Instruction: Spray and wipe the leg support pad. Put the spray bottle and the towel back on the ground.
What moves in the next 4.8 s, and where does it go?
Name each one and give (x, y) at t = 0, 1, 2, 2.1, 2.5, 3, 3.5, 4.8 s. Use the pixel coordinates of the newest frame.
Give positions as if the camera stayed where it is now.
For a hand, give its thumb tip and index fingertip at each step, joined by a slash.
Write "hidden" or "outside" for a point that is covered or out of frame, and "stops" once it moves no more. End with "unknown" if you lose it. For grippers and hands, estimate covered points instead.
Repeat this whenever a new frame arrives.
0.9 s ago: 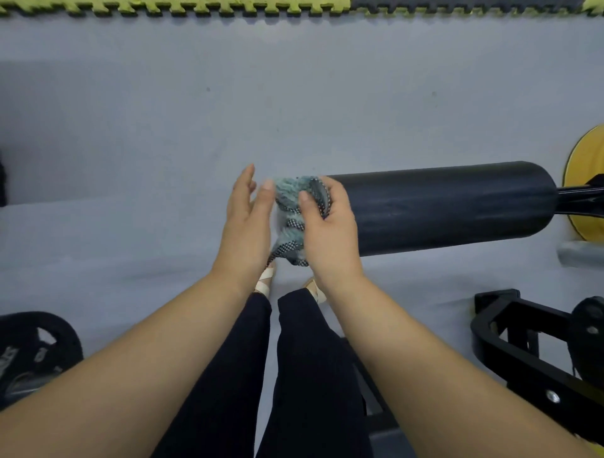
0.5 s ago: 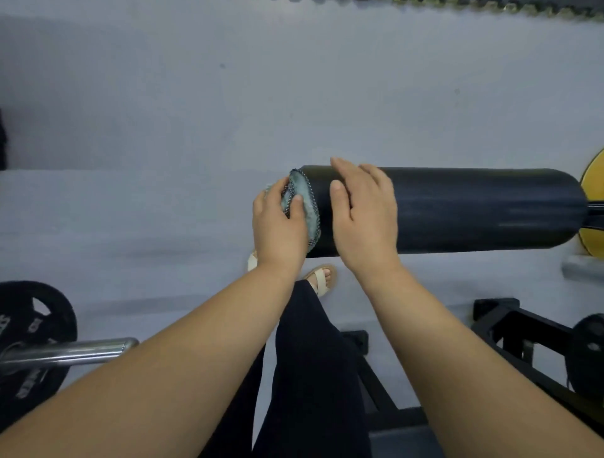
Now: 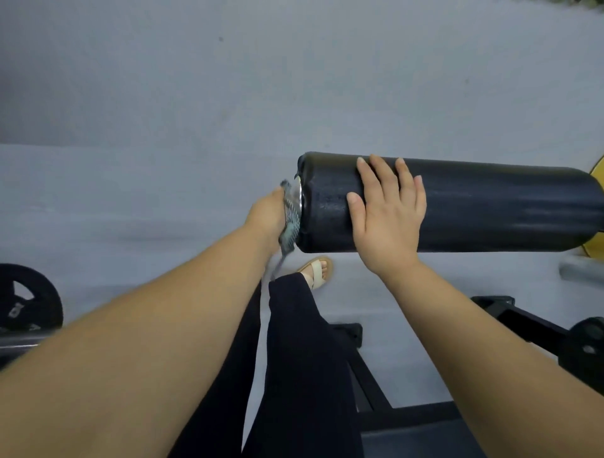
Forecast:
green mesh towel: (291, 216) (322, 230) outside outside outside outside outside outside
left hand: (287, 190)/(303, 206) (299, 200)/(323, 169) outside outside outside outside outside outside
right hand: (354, 189)/(363, 161) (387, 177)/(368, 159) outside outside outside outside outside outside

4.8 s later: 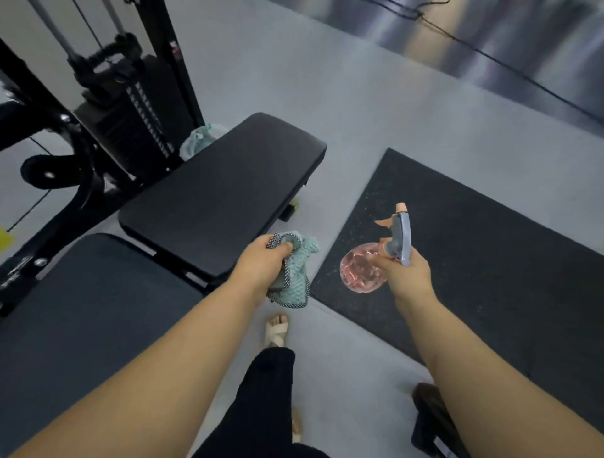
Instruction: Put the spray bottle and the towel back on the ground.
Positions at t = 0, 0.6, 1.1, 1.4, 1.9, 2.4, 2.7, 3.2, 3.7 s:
green mesh towel: (293, 269) (360, 95) (373, 26) (347, 3) outside (287, 37) (266, 64) (262, 126) (258, 155)
pink spray bottle with grey trigger head: (372, 261) (426, 98) outside outside outside (261, 2) (240, 53) (240, 131) (235, 164)
left hand: (292, 240)/(292, 240) (359, 74)/(360, 75) (367, 7)/(365, 11) outside outside (272, 33)/(273, 45) (255, 65)/(256, 74) (257, 130)/(258, 135) (252, 158)/(253, 164)
right hand: (367, 256)/(379, 240) (422, 96)/(429, 83) (415, 1)/outside outside outside (261, 5)/outside (242, 54)/(233, 54) (241, 133)/(236, 132) (233, 164)/(230, 167)

